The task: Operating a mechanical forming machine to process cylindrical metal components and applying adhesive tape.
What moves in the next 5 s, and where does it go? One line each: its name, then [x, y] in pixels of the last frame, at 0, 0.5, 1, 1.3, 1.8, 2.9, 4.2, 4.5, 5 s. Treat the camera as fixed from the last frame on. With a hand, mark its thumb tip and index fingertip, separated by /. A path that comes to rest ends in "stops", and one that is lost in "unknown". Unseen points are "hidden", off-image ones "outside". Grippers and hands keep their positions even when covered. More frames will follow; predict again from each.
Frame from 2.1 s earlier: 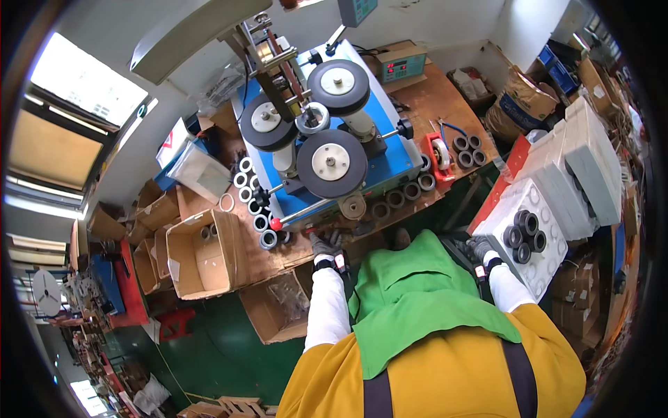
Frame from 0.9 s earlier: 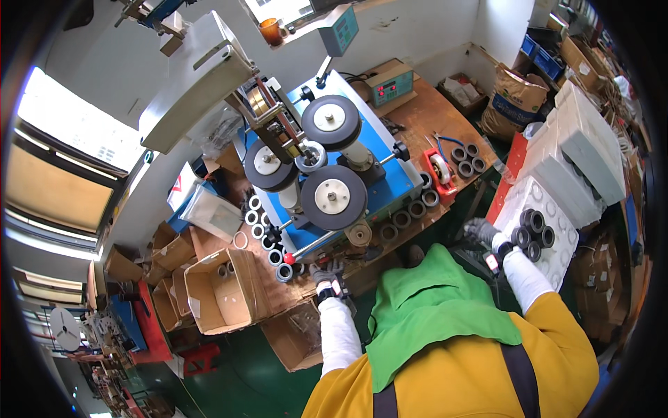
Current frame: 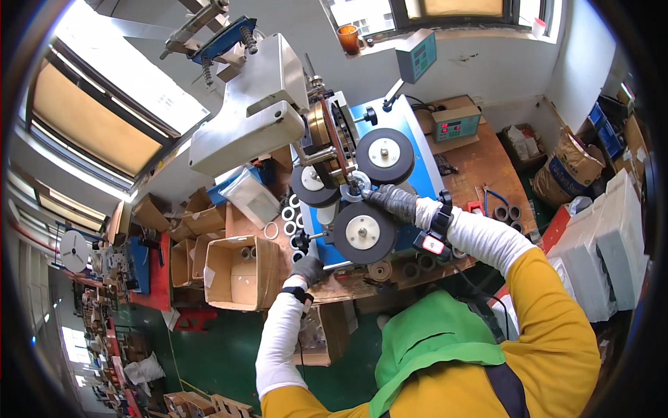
tape-wrapped metal ring: [357, 185] [363, 181] [365, 186] [366, 187] [387, 220] [323, 304] [306, 294] stops
dark metal ring: hidden hidden hidden hidden hidden hidden [538, 289] [411, 238] [368, 202]
roller arm with red-knobbed lever: [363, 233] [331, 267] stops
left hand: [330, 274]/[323, 269] [366, 241]/[368, 230] [360, 181]/[363, 179] [368, 184]/[369, 180] [390, 224]/[379, 213] [327, 303]/[326, 299] [311, 330]/[312, 327] [295, 342]/[297, 341] [264, 371]/[269, 368]
right hand: [364, 191]/[365, 204] [367, 188]/[365, 198] [359, 171]/[366, 164] [360, 177]/[362, 169] [364, 189]/[366, 197] [482, 301]/[478, 306] [524, 301]/[539, 287] [412, 254]/[416, 217] [372, 216]/[373, 181]

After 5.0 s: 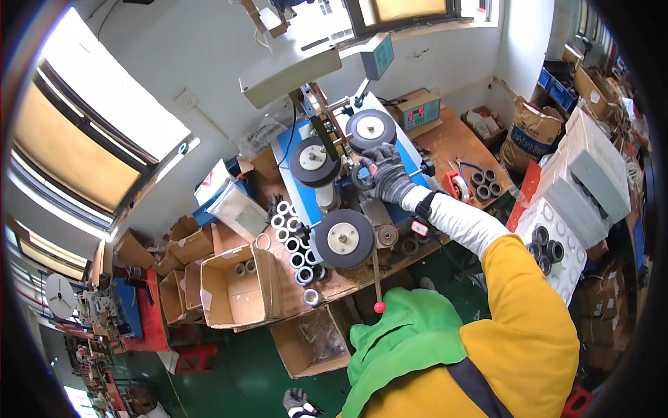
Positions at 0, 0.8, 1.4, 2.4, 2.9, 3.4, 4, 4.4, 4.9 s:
dark metal ring: [364, 176] [354, 165] [354, 162] stops
roller arm with red-knobbed lever: [343, 238] [343, 238] [343, 238] [347, 236] [371, 198] stops
left hand: [286, 390]/[290, 385] [356, 183]/[359, 179] [351, 175]/[360, 169] [369, 289]/[375, 295] [327, 241]/[328, 245] [320, 239]/[318, 232] [313, 240]/[306, 232] [297, 256]/[290, 251] [309, 242]/[305, 235]
right hand: [368, 191]/[364, 158] [361, 181]/[353, 150] [361, 182]/[353, 153] [374, 161]/[355, 150] [373, 162]/[355, 142] [437, 149]/[434, 139] [360, 71]/[354, 67] [321, 47]/[323, 45] [337, 103]/[342, 90]

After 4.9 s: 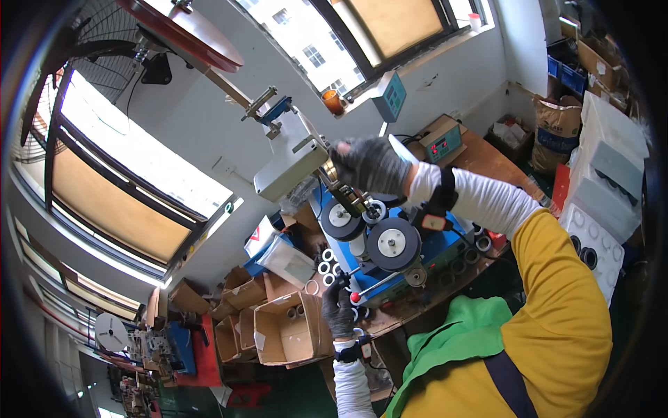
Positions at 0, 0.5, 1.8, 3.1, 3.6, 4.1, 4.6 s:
left hand: [344, 288]/[340, 282] [406, 282]/[403, 271] [370, 221]/[368, 220] [475, 264]/[476, 260] [433, 307]/[438, 304] [407, 338]/[409, 341] outside
right hand: [343, 171]/[345, 159] [411, 281]/[413, 273] [419, 219]/[418, 216] [374, 198]/[366, 191] [379, 188]/[373, 181] [387, 190]/[378, 182] [381, 198]/[379, 192]

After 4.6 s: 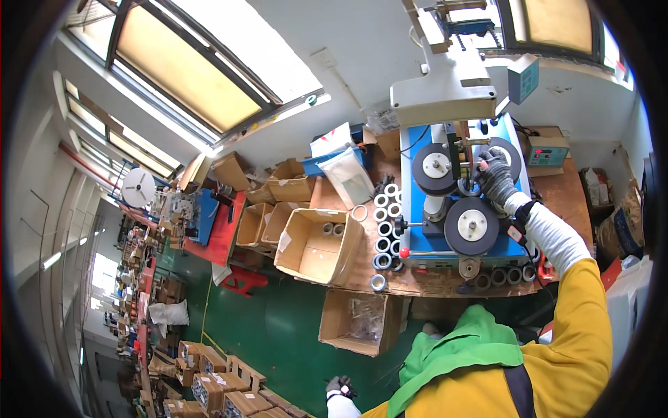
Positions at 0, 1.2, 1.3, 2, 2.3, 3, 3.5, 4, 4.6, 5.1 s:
black scissors: [467, 288] [467, 288] [467, 288] [467, 288] [467, 288] [467, 288] [467, 288] [467, 288] [463, 292] [482, 329]
left hand: [337, 375]/[342, 374] [336, 380]/[344, 379] [335, 374]/[343, 373] [346, 360]/[349, 359] [348, 360]/[351, 359] [351, 356]/[353, 356] [352, 358]/[355, 358] [346, 352]/[350, 353] [451, 311]/[458, 316] [382, 293]/[384, 286]
right hand: [478, 173]/[480, 166] [478, 158]/[478, 154] [478, 167]/[477, 163] [476, 174]/[479, 167] [476, 175]/[478, 166] [477, 175]/[478, 167] [476, 175]/[478, 169] [484, 167]/[486, 163] [448, 304]/[437, 307] [469, 326]/[466, 334]

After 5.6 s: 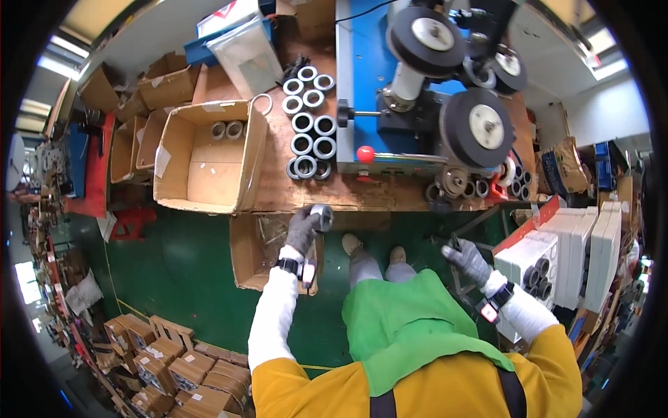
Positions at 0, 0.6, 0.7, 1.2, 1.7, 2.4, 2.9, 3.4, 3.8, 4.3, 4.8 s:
tape-wrapped metal ring: [322, 217] [400, 311] [386, 320] [290, 340] [218, 357] [169, 344] [218, 323] [226, 324] [234, 318] [252, 320] [330, 250]
black scissors: [453, 246] [436, 309] [435, 348] [347, 365] [212, 357] [114, 360] [230, 288] [221, 353] [310, 285] [418, 205] [440, 204]
left hand: [321, 215]/[318, 207] [400, 304]/[372, 281] [385, 314]/[358, 290] [303, 332]/[274, 310] [209, 360]/[190, 333] [168, 340]/[163, 326] [218, 315]/[216, 306] [229, 318]/[228, 308] [230, 312]/[230, 304] [238, 315]/[241, 309] [318, 244]/[317, 236]
right hand: [445, 250]/[449, 253] [428, 312]/[415, 321] [436, 334]/[421, 329] [332, 375]/[315, 368] [213, 320]/[210, 319] [140, 309]/[148, 314] [244, 258]/[250, 254] [235, 308]/[248, 320] [317, 253]/[316, 257] [392, 195]/[396, 192] [481, 203]/[482, 197]

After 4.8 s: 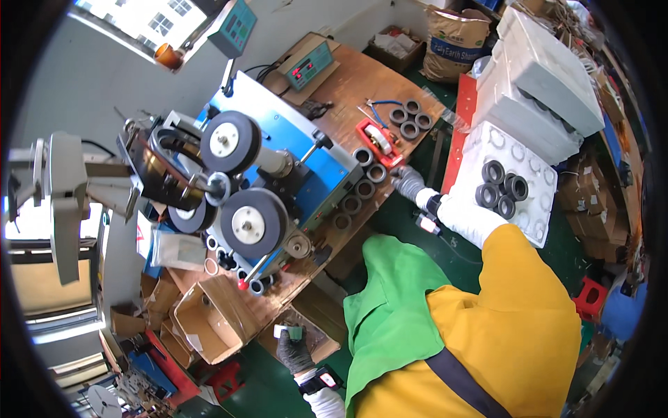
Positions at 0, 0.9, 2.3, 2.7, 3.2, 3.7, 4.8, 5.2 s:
tape-wrapped metal ring: [288, 332] [297, 323] [306, 321] [309, 304] [306, 313] [308, 322] [317, 274] [314, 282]
left hand: [281, 333]/[284, 326] [288, 325]/[292, 317] [305, 321]/[306, 318] [309, 306]/[307, 297] [315, 321]/[307, 303] [308, 329]/[303, 303] [330, 307]/[318, 299] [331, 297]/[305, 277]
right hand: [394, 181]/[392, 173] [399, 163]/[403, 163] [405, 197]/[408, 193] [358, 241]/[358, 240] [321, 316]/[320, 299] [310, 315]/[288, 303] [322, 269]/[323, 254] [320, 276]/[325, 263]

